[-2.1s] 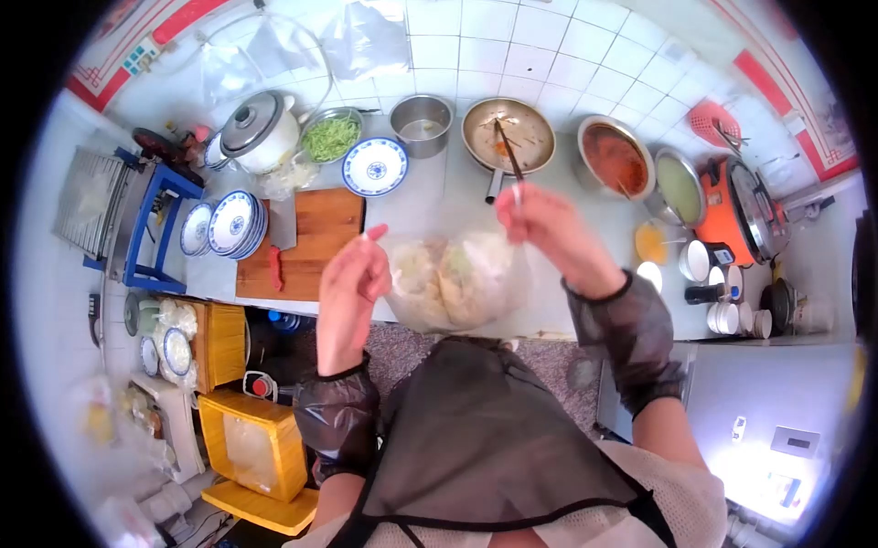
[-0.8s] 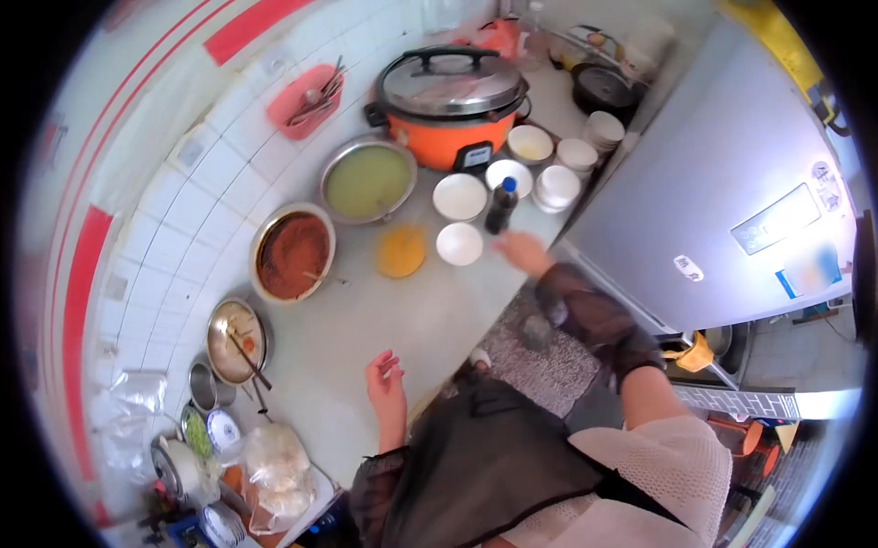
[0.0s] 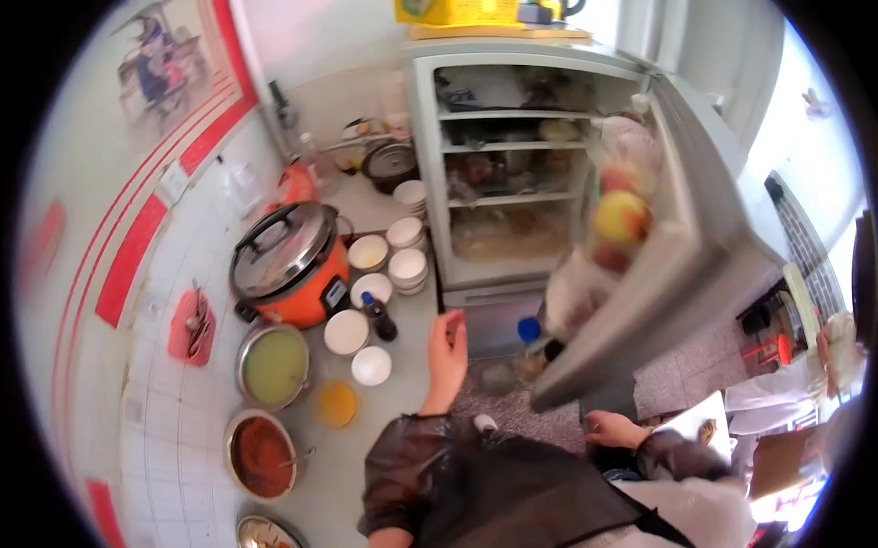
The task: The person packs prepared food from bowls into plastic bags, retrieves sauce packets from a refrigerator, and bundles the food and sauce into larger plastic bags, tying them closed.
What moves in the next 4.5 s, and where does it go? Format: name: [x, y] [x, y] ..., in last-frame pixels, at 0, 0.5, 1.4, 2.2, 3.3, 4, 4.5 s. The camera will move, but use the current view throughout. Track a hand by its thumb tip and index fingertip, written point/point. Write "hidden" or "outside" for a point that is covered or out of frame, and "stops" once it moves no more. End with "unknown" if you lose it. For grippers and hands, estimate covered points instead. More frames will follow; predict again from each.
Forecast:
refrigerator door: [658, 247] [711, 241] stops
crumpled clear plastic storage bag: hidden hidden [542, 105] [541, 97] [570, 90] [576, 97] [577, 102]
left hand: [462, 327]/[462, 315] [553, 82]/[553, 73] [526, 108]/[520, 99] [518, 87]/[521, 85] [539, 92]/[541, 78] [553, 104]/[552, 85] [550, 84]/[548, 83]
right hand: [585, 438]/[587, 421] [659, 407]/[666, 398] [577, 105]/[579, 98] [575, 98]/[573, 89] [556, 99]/[555, 92] [564, 98]/[563, 93] [554, 96]/[557, 92]

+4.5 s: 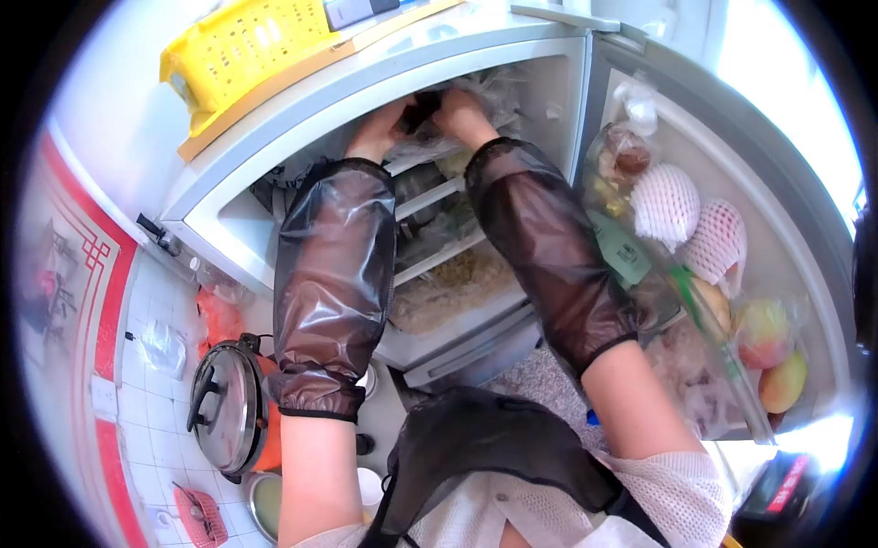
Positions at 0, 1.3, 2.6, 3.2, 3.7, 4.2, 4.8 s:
bunch of red sauce packets: [423, 110] [411, 122] [409, 143] [404, 196] [387, 216] [406, 214] [410, 204]
crumpled clear plastic storage bag: [473, 110] [459, 120] [443, 108] [455, 110] [408, 129] hidden hidden
left hand: [423, 102]/[422, 98] [394, 97]/[404, 94] [399, 135]/[404, 130] [396, 191]/[403, 180] [416, 229]/[394, 195] [431, 223]/[406, 195] [434, 219]/[420, 193]
right hand: [437, 113]/[440, 103] [420, 91]/[419, 87] [431, 115]/[425, 93] [434, 131]/[426, 121] [469, 156]/[464, 144] [479, 164]/[474, 153] [471, 165]/[468, 154]

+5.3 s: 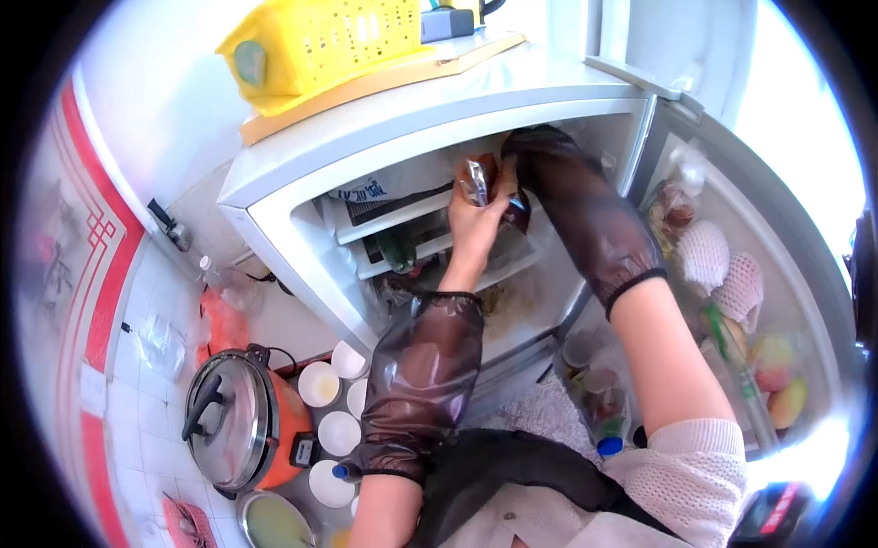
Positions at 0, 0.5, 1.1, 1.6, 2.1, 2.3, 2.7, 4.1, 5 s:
refrigerator door: [734, 295] [734, 295] [734, 295] [734, 295] [734, 295] [734, 295] [705, 355] hidden hidden
bunch of red sauce packets: [487, 185] [477, 174] [484, 183] [495, 190] [472, 278] [485, 389] [548, 547] hidden hidden
crumpled clear plastic storage bag: hidden [531, 145] [508, 176] [483, 169] hidden hidden hidden hidden hidden
left hand: [504, 197]/[487, 177] [498, 182]/[488, 164] [486, 181]/[482, 177] [479, 179]/[487, 177] [462, 301]/[463, 293] [492, 429]/[480, 415] outside unknown
right hand: [537, 206]/[533, 194] [521, 178]/[518, 167] [517, 176]/[519, 174] [521, 161]/[522, 148] [585, 221]/[585, 193] [624, 473]/[616, 473] [689, 434]/[680, 431] unknown

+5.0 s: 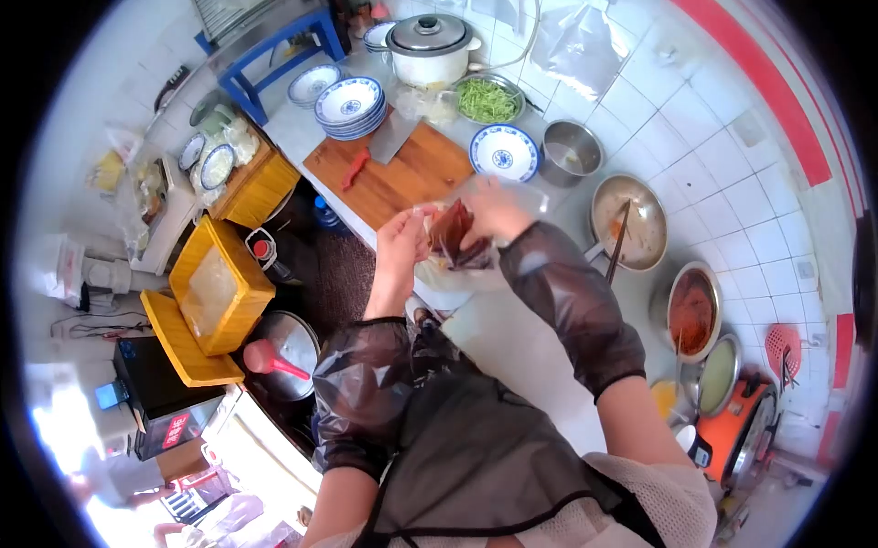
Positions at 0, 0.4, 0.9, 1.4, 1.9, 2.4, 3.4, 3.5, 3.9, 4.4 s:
clear plastic bag of food: [464, 253] [480, 243] [514, 330] [556, 366] [525, 346] [530, 331] [410, 384] [410, 384] hidden hidden
bunch of red sauce packets: [457, 236] [462, 227] [516, 332] [548, 376] [530, 358] [531, 345] [471, 381] hidden hidden hidden
left hand: [420, 212]/[436, 213] [424, 207]/[440, 206] [486, 282]/[504, 280] [553, 338]/[569, 341] [533, 329]/[532, 327] [495, 306]/[500, 306] [419, 323]/[426, 306] [329, 301]/[342, 290] [165, 350]/[167, 341] [137, 342]/[142, 338]
right hand: [471, 240]/[466, 204] [536, 228]/[532, 226] [607, 330]/[597, 313] [605, 365]/[595, 338] [557, 345]/[553, 336] [581, 332]/[575, 327] [505, 320]/[508, 311] [365, 279]/[367, 275] [96, 297]/[97, 296] [69, 267]/[71, 265]

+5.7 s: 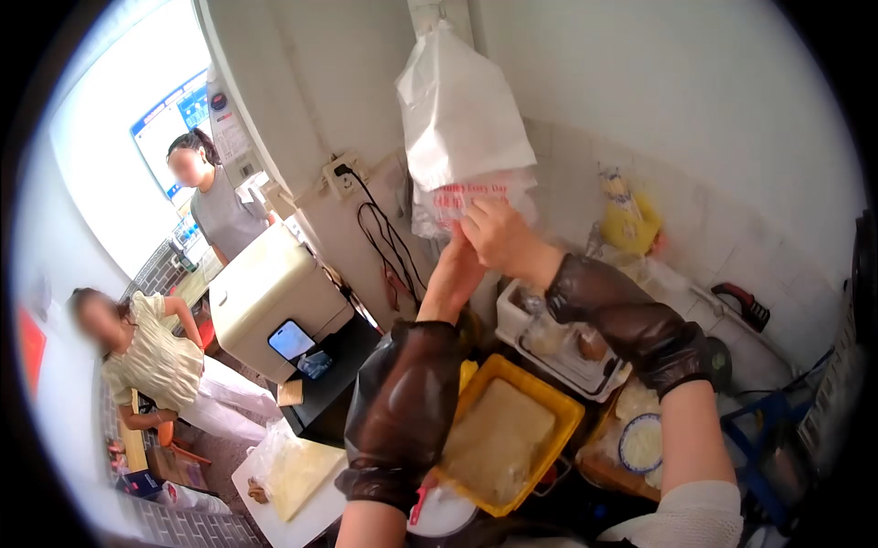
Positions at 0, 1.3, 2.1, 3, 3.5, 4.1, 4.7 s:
plastic bag with red print: [469, 205] [556, 414] [491, 432] outside hidden hidden hidden
left hand: [455, 227]/[473, 228] [498, 401]/[501, 403] [466, 444]/[461, 438] outside unknown
right hand: [479, 229]/[476, 222] [596, 369]/[588, 370] [593, 283]/[599, 272] outside unknown

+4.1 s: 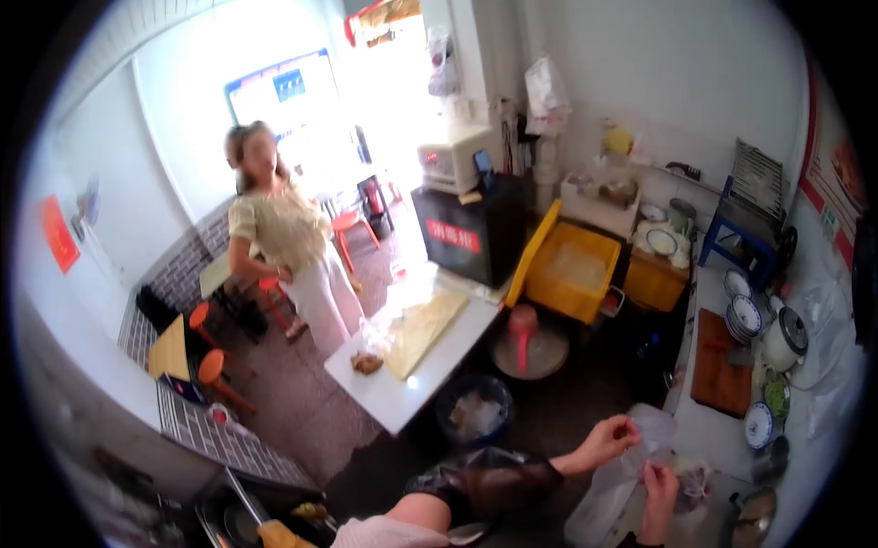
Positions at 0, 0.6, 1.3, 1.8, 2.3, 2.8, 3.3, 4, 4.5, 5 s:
clear plastic bag of food: [690, 486] [690, 486] [690, 486] [680, 487] [692, 514] [651, 546] [666, 539] [669, 542] [657, 542] [648, 542]
bunch of red sauce packets: [694, 485] [694, 485] [694, 485] [684, 492] [696, 522] [693, 535] [680, 536] [683, 540] [675, 533] [666, 540]
plastic bag with red print: [624, 473] [685, 502] [659, 522] [641, 448] [663, 424] [613, 542] [663, 524] [670, 531] stops
left hand: [638, 438]/[635, 438] [676, 504]/[677, 491] [612, 495]/[628, 473] [624, 439]/[624, 445] [646, 426]/[650, 434] [641, 519]/[640, 521] [665, 509]/[665, 504] [678, 544]/[684, 547] [675, 525]/[681, 528] [643, 530]/[642, 531]
right hand: [652, 471]/[650, 474] [685, 523]/[681, 524] [692, 525]/[692, 534] [695, 489]/[698, 496] [723, 519]/[715, 529] [714, 546]/outside [681, 547]/outside [693, 546]/[690, 544] outside outside

